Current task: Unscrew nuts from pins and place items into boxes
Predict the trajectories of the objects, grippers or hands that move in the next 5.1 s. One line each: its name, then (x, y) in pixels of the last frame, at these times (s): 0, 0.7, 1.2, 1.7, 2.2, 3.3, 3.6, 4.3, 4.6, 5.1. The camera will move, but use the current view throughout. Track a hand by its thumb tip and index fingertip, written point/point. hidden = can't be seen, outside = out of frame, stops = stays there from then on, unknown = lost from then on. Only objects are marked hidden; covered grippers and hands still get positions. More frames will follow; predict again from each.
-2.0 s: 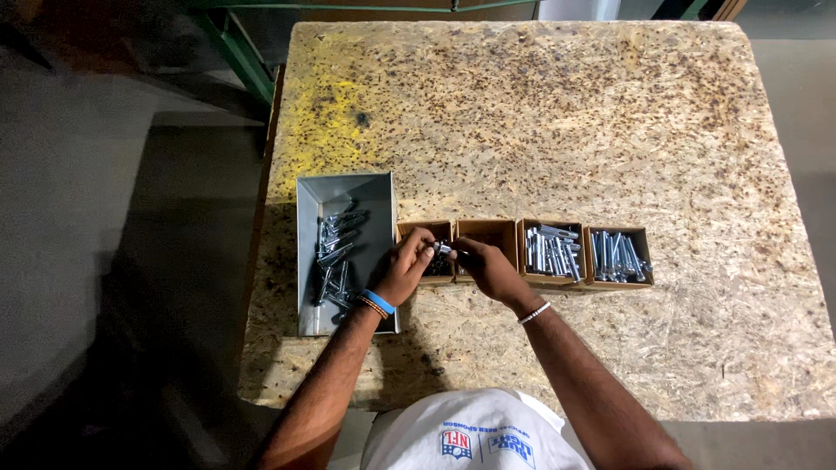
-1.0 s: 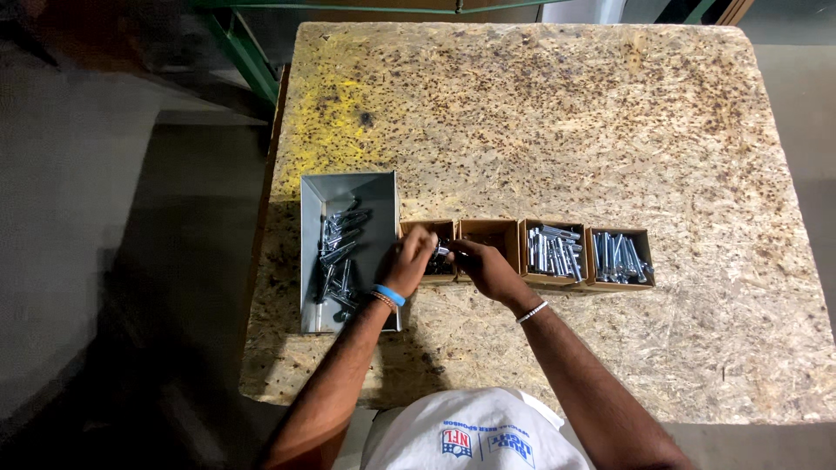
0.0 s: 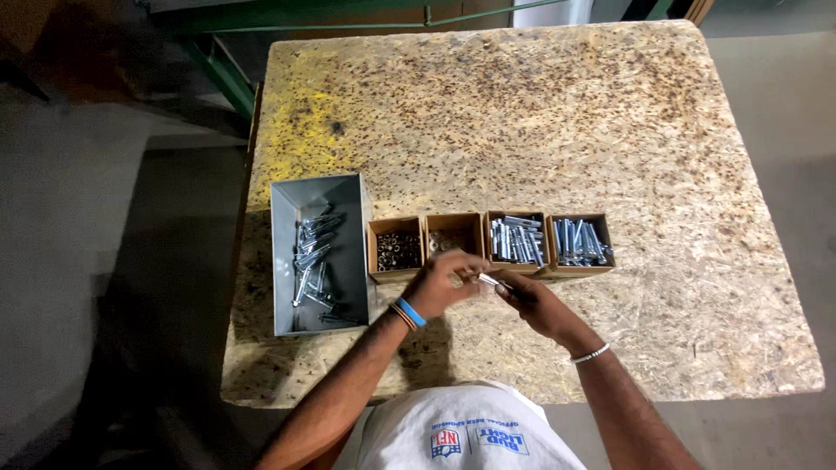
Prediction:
steel threaded pin: (499, 286) (598, 228) (589, 243) hidden hidden hidden hidden hidden hidden hidden
silver metal sleeve: (487, 279) (517, 243) hidden hidden hidden hidden hidden hidden hidden hidden
steel threaded pin: hidden hidden hidden hidden (333, 288) (422, 258) (422, 254) (438, 247) (476, 257) (526, 277)
silver metal sleeve: hidden hidden hidden hidden hidden (418, 257) (418, 253) (433, 245) (469, 254) (491, 256)
left hand: (486, 286)/(488, 265) (526, 260)/(509, 256) (342, 276)/(336, 275) (320, 296)/(335, 290) (333, 294)/(330, 285) (397, 249)/(396, 280) (400, 234)/(398, 257) (428, 242)/(430, 232) (456, 245)/(460, 229) (481, 252)/(483, 243)
right hand: (492, 281)/(479, 274) (588, 240)/(595, 233) (589, 240)/(594, 235) (524, 282)/(524, 270) (458, 299)/(459, 286) (425, 262)/(420, 257) (422, 257)/(416, 252) (442, 255)/(438, 246) (483, 268)/(477, 255) (520, 287)/(523, 274)

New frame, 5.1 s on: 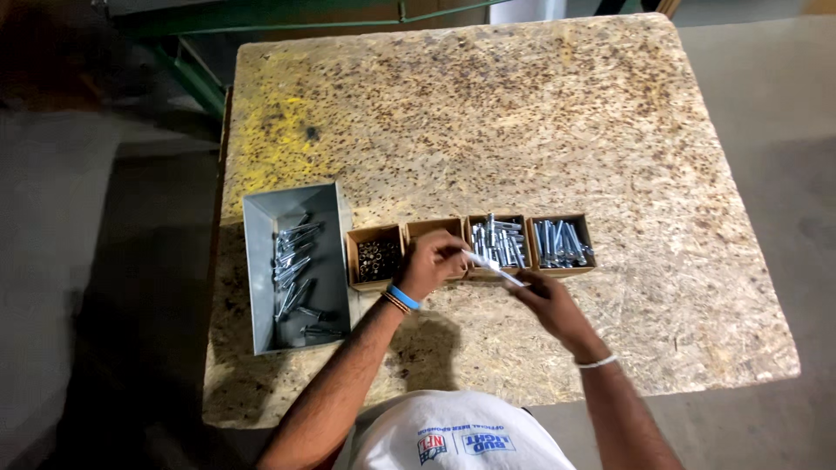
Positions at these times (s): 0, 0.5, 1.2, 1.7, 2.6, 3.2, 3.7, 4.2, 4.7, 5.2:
steel threaded pin: (512, 278) (580, 231) hidden hidden hidden hidden hidden hidden hidden hidden
silver metal sleeve: (477, 258) (511, 237) hidden hidden hidden hidden hidden hidden hidden hidden
steel threaded pin: hidden hidden hidden (325, 292) (398, 262) (403, 248) (408, 252) (424, 264) (490, 294) (590, 261)
silver metal sleeve: hidden hidden hidden hidden (393, 260) (396, 246) (401, 252) (419, 262) (478, 288) (516, 233)
left hand: (467, 256)/(468, 246) (515, 255)/(507, 258) (305, 315)/(322, 305) (329, 299)/(328, 291) (373, 243)/(372, 269) (382, 239)/(390, 246) (392, 243)/(390, 265) (412, 257)/(413, 252) (473, 285)/(477, 276) (531, 248)/(530, 249)
right hand: (507, 289)/(509, 274) (576, 248)/(583, 240) (546, 232)/(542, 232) (424, 283)/(425, 260) (386, 271)/(386, 266) (398, 257)/(394, 247) (398, 262)/(394, 251) (430, 278)/(425, 270) (475, 292)/(473, 277) (586, 265)/(591, 258)

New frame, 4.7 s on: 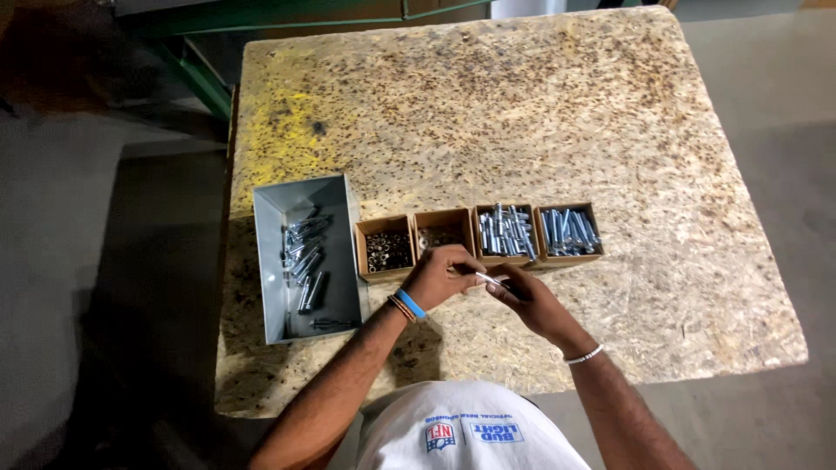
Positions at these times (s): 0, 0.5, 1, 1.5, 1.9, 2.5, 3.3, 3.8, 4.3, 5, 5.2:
steel threaded pin: (498, 283) (596, 251) (589, 227) (591, 227) hidden hidden hidden hidden hidden hidden hidden
silver metal sleeve: (486, 278) (523, 225) (520, 221) hidden hidden hidden hidden hidden hidden hidden hidden
steel threaded pin: hidden hidden hidden hidden hidden (334, 261) (434, 269) (426, 252) (417, 245) (470, 264) (489, 273)
silver metal sleeve: hidden hidden hidden hidden hidden hidden (424, 264) (422, 251) (412, 244) (461, 261) (481, 271)
left hand: (481, 275)/(485, 266) (538, 239)/(537, 240) (532, 263)/(532, 246) (524, 260)/(515, 254) (312, 266)/(310, 265) (338, 267)/(336, 265) (406, 266)/(411, 263) (410, 248)/(412, 264) (401, 230)/(403, 244) (444, 253)/(441, 239) (477, 263)/(482, 252)
right hand: (483, 282)/(480, 268) (592, 255)/(597, 248) (583, 232)/(586, 224) (583, 225)/(589, 219) (493, 266)/(495, 247) (433, 292)/(428, 287) (443, 267)/(429, 270) (427, 252)/(419, 252) (415, 246)/(411, 245) (478, 267)/(468, 264) (491, 276)/(478, 273)

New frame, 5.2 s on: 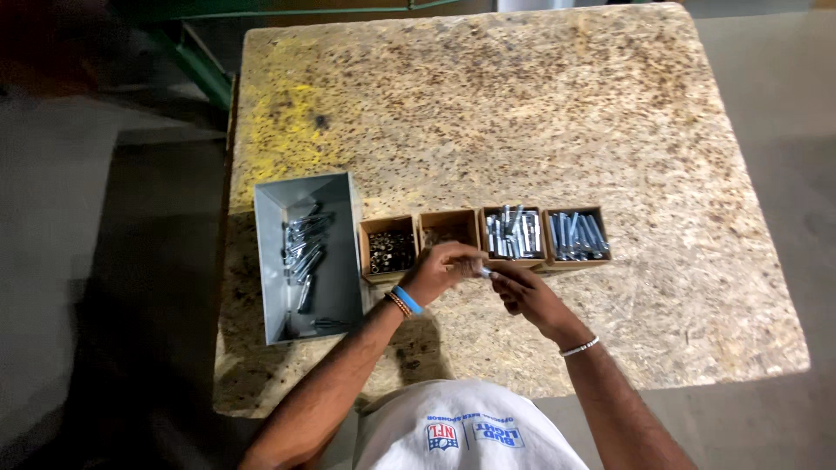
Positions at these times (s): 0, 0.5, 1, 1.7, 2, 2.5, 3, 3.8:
steel threaded pin: (492, 274) (541, 277) (588, 245) (560, 225) hidden hidden hidden hidden
silver metal sleeve: (485, 272) (494, 247) (520, 230) hidden hidden hidden hidden hidden
steel threaded pin: hidden hidden hidden hidden hidden hidden (393, 277) (414, 242)
silver metal sleeve: hidden hidden hidden hidden hidden hidden (393, 277) (409, 240)
left hand: (481, 264)/(486, 253) (491, 250)/(492, 239) (525, 257)/(526, 250) (351, 265)/(354, 271) (301, 293)/(306, 290) (320, 316)/(325, 309) (385, 283)/(385, 262) (391, 232)/(382, 269)
right hand: (494, 277)/(481, 274) (541, 287)/(538, 288) (579, 248)/(586, 240) (551, 235)/(561, 225) (508, 252)/(510, 248) (443, 300)/(438, 283) (392, 286)/(388, 276) (410, 235)/(410, 248)

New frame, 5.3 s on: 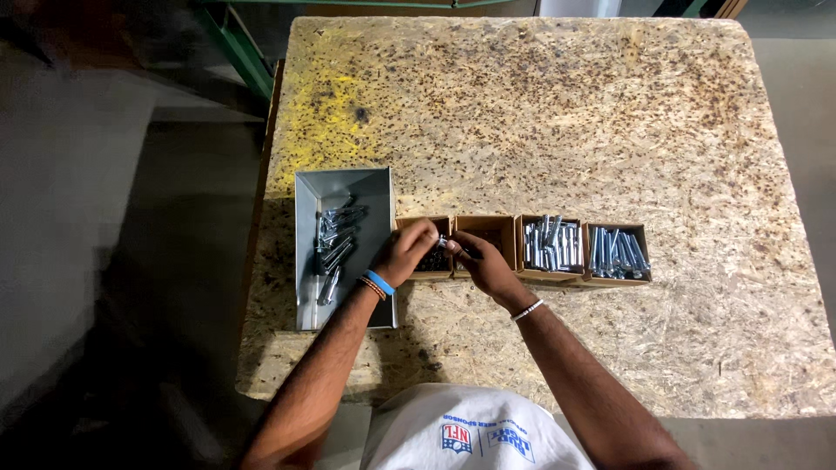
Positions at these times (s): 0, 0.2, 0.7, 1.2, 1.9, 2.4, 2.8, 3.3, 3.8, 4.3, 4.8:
steel threaded pin: (451, 245) (449, 245) (456, 246) (519, 290) (613, 307) (631, 253) (625, 242) hidden hidden hidden hidden
silver metal sleeve: (444, 243) (443, 242) (449, 244) (514, 284) (554, 249) hidden hidden hidden hidden hidden hidden
steel threaded pin: hidden hidden hidden hidden hidden hidden hidden hidden (413, 293) (454, 275) (448, 246)
silver metal sleeve: hidden hidden hidden hidden hidden hidden hidden hidden (411, 293) (445, 268) (444, 243)
left hand: (439, 226)/(439, 236) (424, 219)/(421, 260) (437, 226)/(424, 237) (491, 256)/(496, 243) (562, 266)/(562, 266) (550, 279)/(542, 278) (412, 270)/(412, 275) (339, 271)/(336, 265) (416, 297)/(422, 291) (434, 252)/(432, 263) (436, 236)/(438, 240)
right hand: (443, 243)/(440, 245) (446, 240)/(442, 242) (451, 244)/(447, 241) (518, 296)/(512, 297) (609, 314)/(603, 302) (616, 261)/(623, 246) (626, 247)/(623, 239) (490, 304)/(489, 285) (431, 319)/(425, 264) (452, 267)/(449, 281) (442, 249)/(439, 252)

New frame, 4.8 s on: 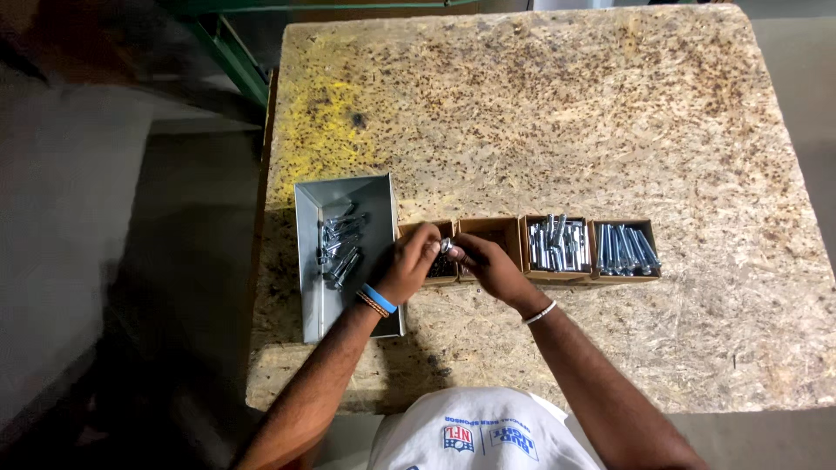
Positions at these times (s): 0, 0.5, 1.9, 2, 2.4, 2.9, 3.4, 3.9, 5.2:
steel threaded pin: (451, 248) (443, 249) (453, 254) (462, 264) (519, 288) (547, 310) (650, 272) (631, 245) hidden
silver metal sleeve: (447, 245) (439, 246) (446, 251) (454, 260) (512, 281) (539, 301) (552, 244) hidden hidden
left hand: (438, 239)/(441, 243) (440, 239)/(430, 263) (429, 243)/(420, 258) (452, 246)/(449, 245) (477, 261)/(483, 236) (536, 301)/(540, 290) (556, 258)/(556, 262) (554, 275)/(556, 274) (355, 275)/(351, 271)
right hand: (445, 252)/(442, 255) (433, 253)/(429, 256) (451, 261)/(447, 254) (454, 270)/(449, 263) (512, 286)/(500, 277) (544, 311)/(538, 301) (643, 287)/(648, 271) (621, 251)/(625, 238) (487, 303)/(483, 290)

